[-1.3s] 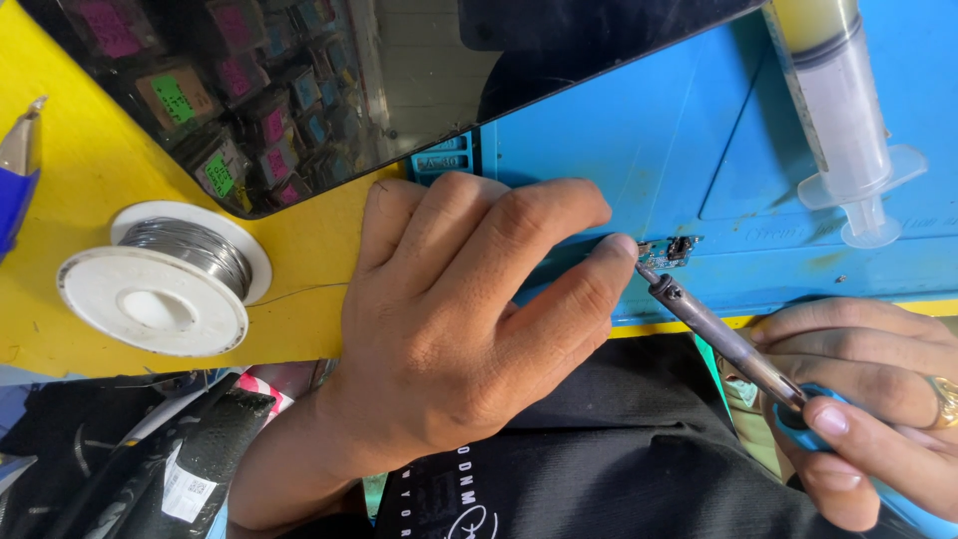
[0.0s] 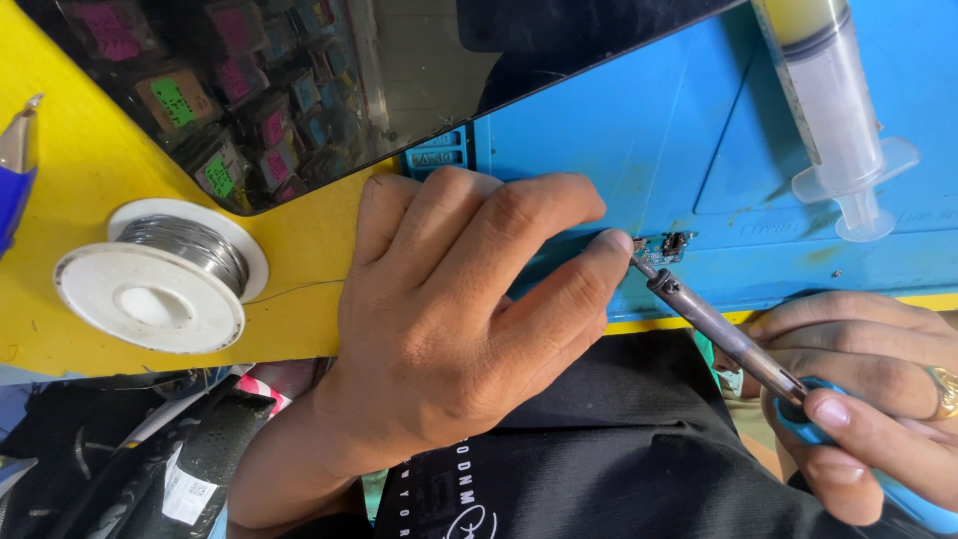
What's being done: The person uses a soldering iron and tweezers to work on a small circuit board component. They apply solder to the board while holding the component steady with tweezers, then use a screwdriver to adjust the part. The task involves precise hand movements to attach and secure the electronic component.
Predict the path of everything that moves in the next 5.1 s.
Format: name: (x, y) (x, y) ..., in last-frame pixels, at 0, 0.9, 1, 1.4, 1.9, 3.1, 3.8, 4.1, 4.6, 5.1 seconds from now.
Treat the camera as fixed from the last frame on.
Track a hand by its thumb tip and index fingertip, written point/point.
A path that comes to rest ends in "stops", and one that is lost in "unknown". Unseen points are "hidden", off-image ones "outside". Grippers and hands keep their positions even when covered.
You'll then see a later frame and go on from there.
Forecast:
left hand: (598, 228)/(608, 259) (581, 238)/(614, 258) (585, 231)/(616, 256) (578, 227)/(610, 257) (561, 226)/(611, 255) (555, 224)/(596, 256) (568, 230)/(603, 257) (563, 230)/(606, 256) (558, 231)/(602, 257) (555, 232)/(598, 258)
right hand: (844, 464)/(806, 399) (841, 400)/(770, 384) (839, 402)/(768, 380) (852, 472)/(800, 387) (854, 476)/(810, 392) (869, 475)/(813, 407) (839, 465)/(799, 387) (836, 425)/(776, 393) (836, 444)/(790, 386) (855, 483)/(825, 402)

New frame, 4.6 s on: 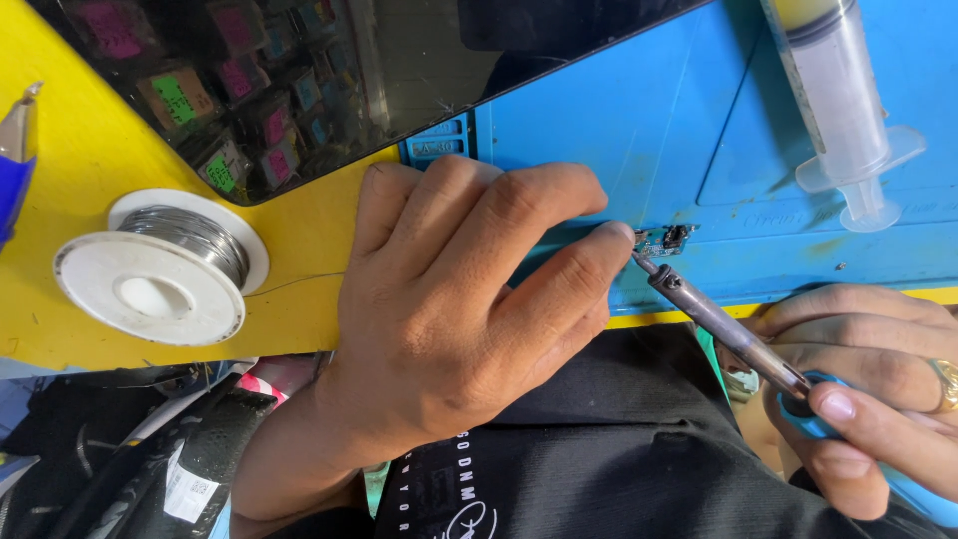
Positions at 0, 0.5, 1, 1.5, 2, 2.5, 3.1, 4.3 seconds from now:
soldering iron with blue handle: (769, 364) (769, 363) (768, 362) (769, 363) (770, 364) (852, 373) (806, 366) (765, 365)
right hand: (837, 435)/(791, 379) (856, 474)/(826, 393) (853, 479)/(835, 397) (869, 484)/(837, 397) (859, 457)/(809, 389) (951, 489)/(831, 389) (880, 467)/(823, 405) (822, 421)/(787, 369)

